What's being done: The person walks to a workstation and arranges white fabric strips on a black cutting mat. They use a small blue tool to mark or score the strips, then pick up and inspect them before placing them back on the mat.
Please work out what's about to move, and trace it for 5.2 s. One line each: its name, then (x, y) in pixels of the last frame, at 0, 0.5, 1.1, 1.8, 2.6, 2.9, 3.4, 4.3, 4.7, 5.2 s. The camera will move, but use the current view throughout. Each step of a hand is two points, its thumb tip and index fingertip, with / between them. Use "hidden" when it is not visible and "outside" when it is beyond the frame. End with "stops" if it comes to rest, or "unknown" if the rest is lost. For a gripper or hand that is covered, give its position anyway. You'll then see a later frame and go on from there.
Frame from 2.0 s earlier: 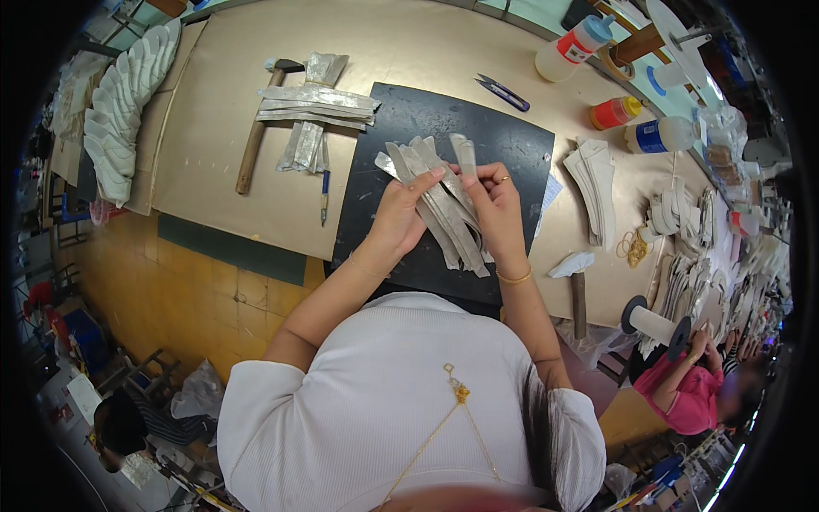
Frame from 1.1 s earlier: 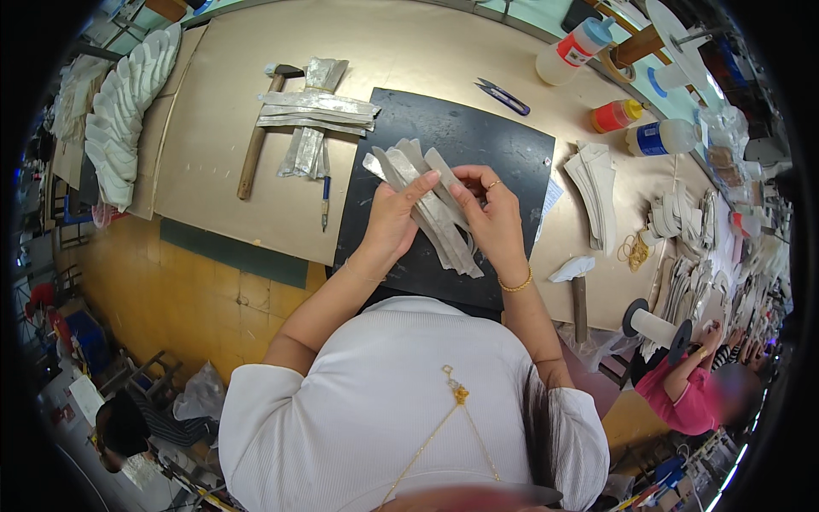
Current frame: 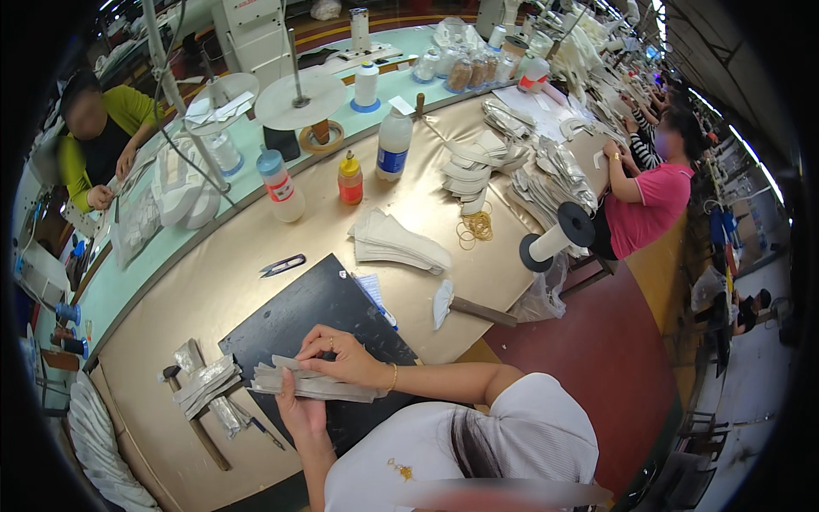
bunch of white fabric strips: (311, 383) (306, 380) (305, 379) (299, 383) (313, 411) (322, 398) (315, 388) (313, 394) (311, 391) (310, 388)
shiny white fabric strip: hidden hidden hidden hidden (340, 303) (302, 308) stops
left hand: (283, 369)/(290, 354) (287, 366)/(282, 358) (283, 363)/(279, 353) (280, 364)/(270, 360) (270, 398)/(270, 392) (292, 381)/(295, 375) (279, 380)/(282, 370) (271, 389)/(270, 377) (282, 388)/(276, 369) (294, 391)/(281, 360)
right hand: (305, 366)/(300, 360) (323, 329)/(321, 323) (306, 345)/(302, 340) (307, 365)/(303, 356) (335, 296)/(336, 293) (278, 315)/(272, 308) (309, 326)/(307, 320) (327, 337)/(331, 329) (313, 326)/(315, 319) (302, 376)/(301, 373)

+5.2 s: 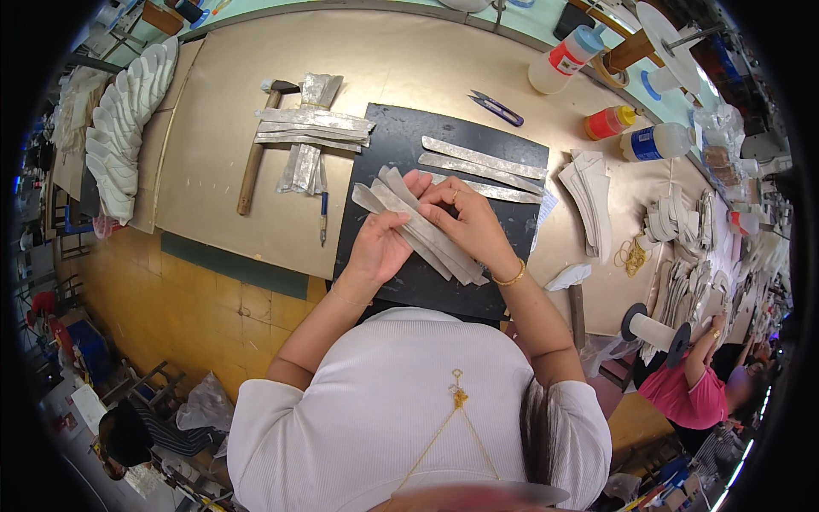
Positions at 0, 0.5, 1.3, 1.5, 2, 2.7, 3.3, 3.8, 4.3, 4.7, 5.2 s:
bunch of white fabric strips: (417, 224) (412, 238) (415, 251) (418, 248) (417, 234) (413, 233) (396, 242) (398, 249) (408, 263) (405, 256) (380, 235)
shiny white fabric strip: (484, 189) (484, 189) (484, 189) (461, 201) (475, 184) stops
shiny white fabric strip: hidden (461, 198) (466, 224) (465, 221) (467, 206) (475, 195) stops
shiny white fabric strip: hidden hidden hidden hidden hidden hidden (459, 226) (465, 230) (475, 223) (476, 217) (469, 210)
shiny white fabric strip: hidden hidden hidden hidden hidden hidden hidden hidden (466, 257) (467, 254) (459, 227)
left hand: (404, 212)/(415, 175) (406, 202)/(411, 193) (422, 215)/(418, 204) (423, 209)/(420, 204) (423, 191)/(420, 186) (403, 200)/(414, 177) (393, 198)/(398, 187) (411, 215)/(411, 198) (414, 212)/(409, 206) (417, 198)/(411, 191) (377, 189)/(382, 177)
right hand: (425, 208)/(424, 204) (476, 202)/(474, 203) (461, 202)/(467, 196) (464, 206)/(469, 197) (463, 210)/(469, 200) (429, 227)/(439, 211) (460, 221)/(462, 216) (476, 218)/(475, 212) (453, 257)/(458, 244) (455, 263)/(460, 248) (450, 232)/(456, 223)

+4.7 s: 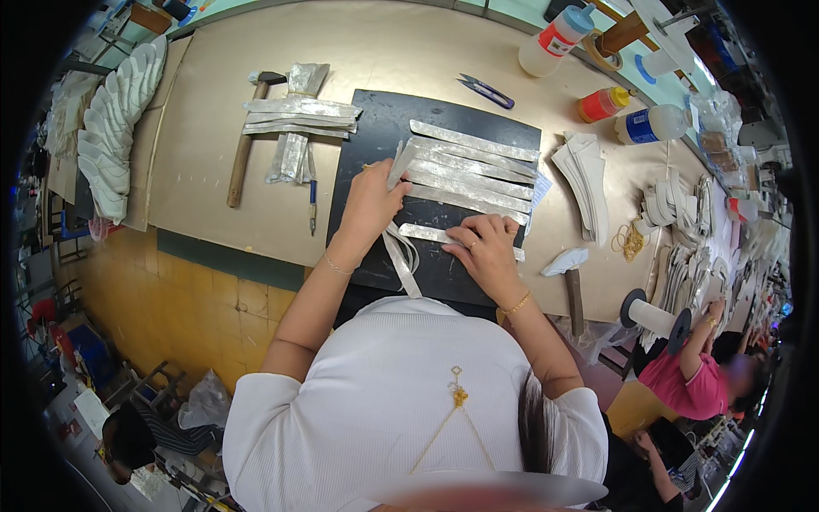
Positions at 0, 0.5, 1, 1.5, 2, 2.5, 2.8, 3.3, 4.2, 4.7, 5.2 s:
bunch of white fabric strips: (397, 243) (370, 222) (389, 212) (397, 225) (388, 212) (394, 206) (393, 220) (392, 223) (397, 222) (381, 220) (386, 219)
shiny white fabric strip: (458, 238) (449, 210) (459, 212) stops
shiny white fabric strip: hidden hidden hidden hidden hidden (425, 201) (448, 160) (472, 118) (475, 129) stops
left hand: (407, 184)/(402, 178) (365, 175)/(371, 163) (396, 206)/(396, 175) (410, 230)/(415, 183) (391, 198)/(397, 180) (410, 206)/(401, 173) (396, 203)/(391, 175) (402, 213)/(398, 191) (402, 207)/(403, 194) (382, 194)/(384, 183) (391, 199)/(390, 176)
right hand: (447, 249)/(452, 234) (441, 217)/(447, 208) (407, 224)/(415, 209) (440, 207)/(448, 206) (476, 199)/(486, 196) (440, 214)/(444, 200) (487, 139)/(484, 134) (478, 117)/(479, 114) (451, 191)/(449, 182) (476, 111)/(476, 105) (484, 118)/(483, 114)

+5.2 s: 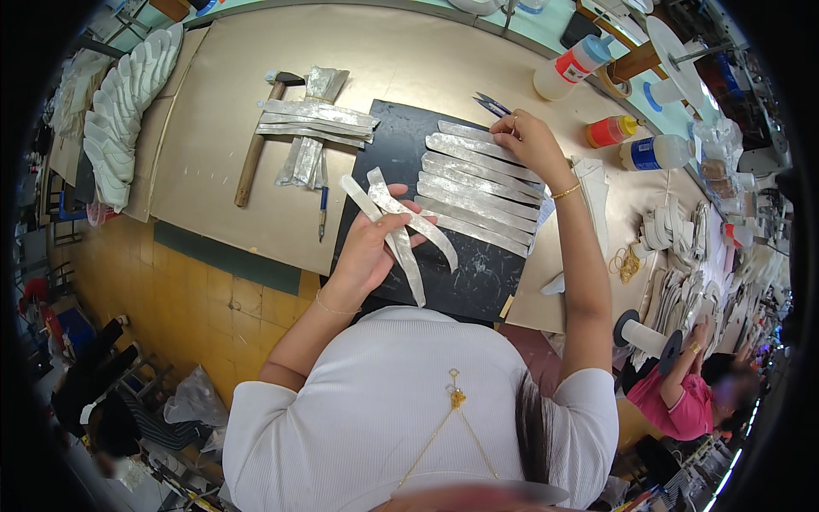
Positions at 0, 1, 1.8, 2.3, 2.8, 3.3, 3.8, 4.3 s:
bunch of white fabric strips: (397, 230) (344, 239) (395, 227) hidden hidden hidden hidden hidden
shiny white fabric strip: hidden hidden (409, 220) (433, 244) (437, 255) (449, 254) stops
shiny white fabric strip: hidden hidden (388, 227) (339, 227) (349, 232) (369, 241) (372, 239) (408, 237)
left hand: (403, 212)/(403, 188) (359, 217)/(360, 201) (401, 213)/(420, 202) (333, 191)/(360, 184) (342, 198)/(372, 199) (368, 211)/(394, 217) (370, 209)/(398, 216) (393, 218)/(403, 213)
right hand: (496, 138)/(495, 133) (473, 253)/(476, 251) (417, 258)/(429, 242) (443, 265)/(443, 251) (447, 263)/(451, 255) (456, 261)/(463, 257) (458, 267)/(466, 254) (441, 271)/(437, 262)

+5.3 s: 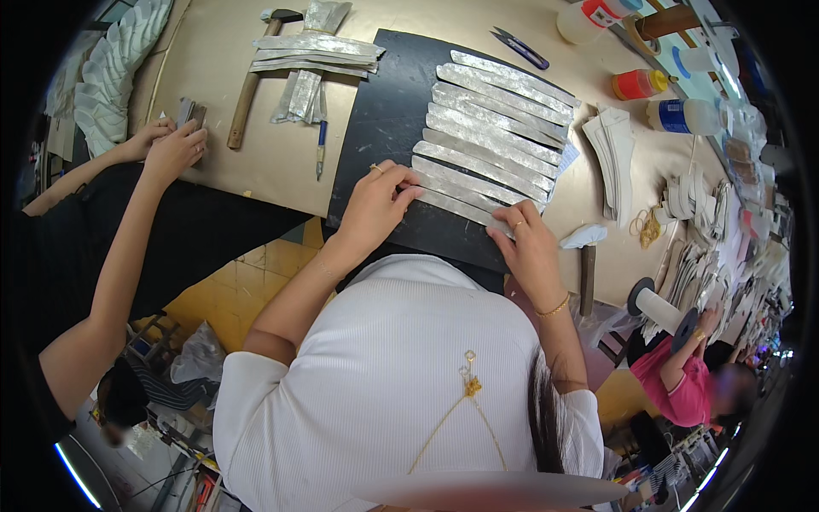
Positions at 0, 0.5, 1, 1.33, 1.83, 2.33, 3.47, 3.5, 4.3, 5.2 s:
blue pen-like tool: (320, 148) (320, 148) (308, 132) (380, 45) (472, 30) (486, 39) (475, 38) (475, 40) (476, 48) (484, 41)
hammer with cloth-wrapped head: (586, 257) (586, 257) (583, 247) (589, 242) (592, 219) (594, 205) (595, 59) (593, 59) (582, 60) (560, 63)
left hand: (419, 193)/(412, 185) (332, 144)/(316, 148) (305, 130)/(306, 137) (390, 59)/(386, 56) (478, 49)/(462, 38) (484, 59)/(473, 46) (482, 55)/(469, 54) (481, 58)/(468, 56) (477, 66)/(463, 61) (487, 62)/(463, 56)
right hand: (489, 232)/(497, 217) (567, 207)/(580, 201) (575, 251)/(594, 245) (582, 249)/(597, 240) (579, 225)/(591, 211) (582, 212)/(590, 200) (574, 72)/(575, 74) (574, 73)/(574, 75) (564, 78)/(567, 78) (548, 85)/(551, 77)

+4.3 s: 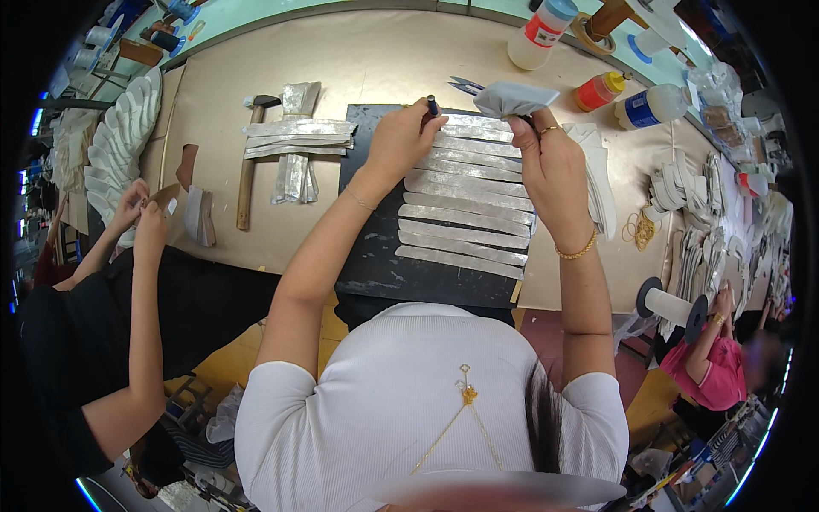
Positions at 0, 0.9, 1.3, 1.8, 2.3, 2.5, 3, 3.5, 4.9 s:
blue pen-like tool: (433, 108) (437, 99) (423, 112) (430, 121) (433, 121) (434, 121) (426, 117) (425, 126) (432, 132)
hammer with cloth-wrapped head: (517, 102) (501, 109) (502, 121) (504, 126) (458, 114) (500, 102) (502, 121) (499, 129) (490, 128)
left hand: (443, 120)/(430, 117) (450, 114)/(429, 113) (440, 123)/(423, 123) (444, 129)/(426, 127) (446, 134)/(431, 130) (445, 131)/(427, 127) (441, 129)/(424, 126) (439, 139)/(425, 134) (448, 142)/(425, 134)
right hand: (511, 120)/(518, 116) (500, 129)/(504, 118) (501, 141)/(503, 129) (503, 146)/(508, 133) (471, 130)/(476, 114) (496, 126)/(499, 117) (502, 141)/(505, 134) (499, 149)/(504, 139) (492, 149)/(494, 141)

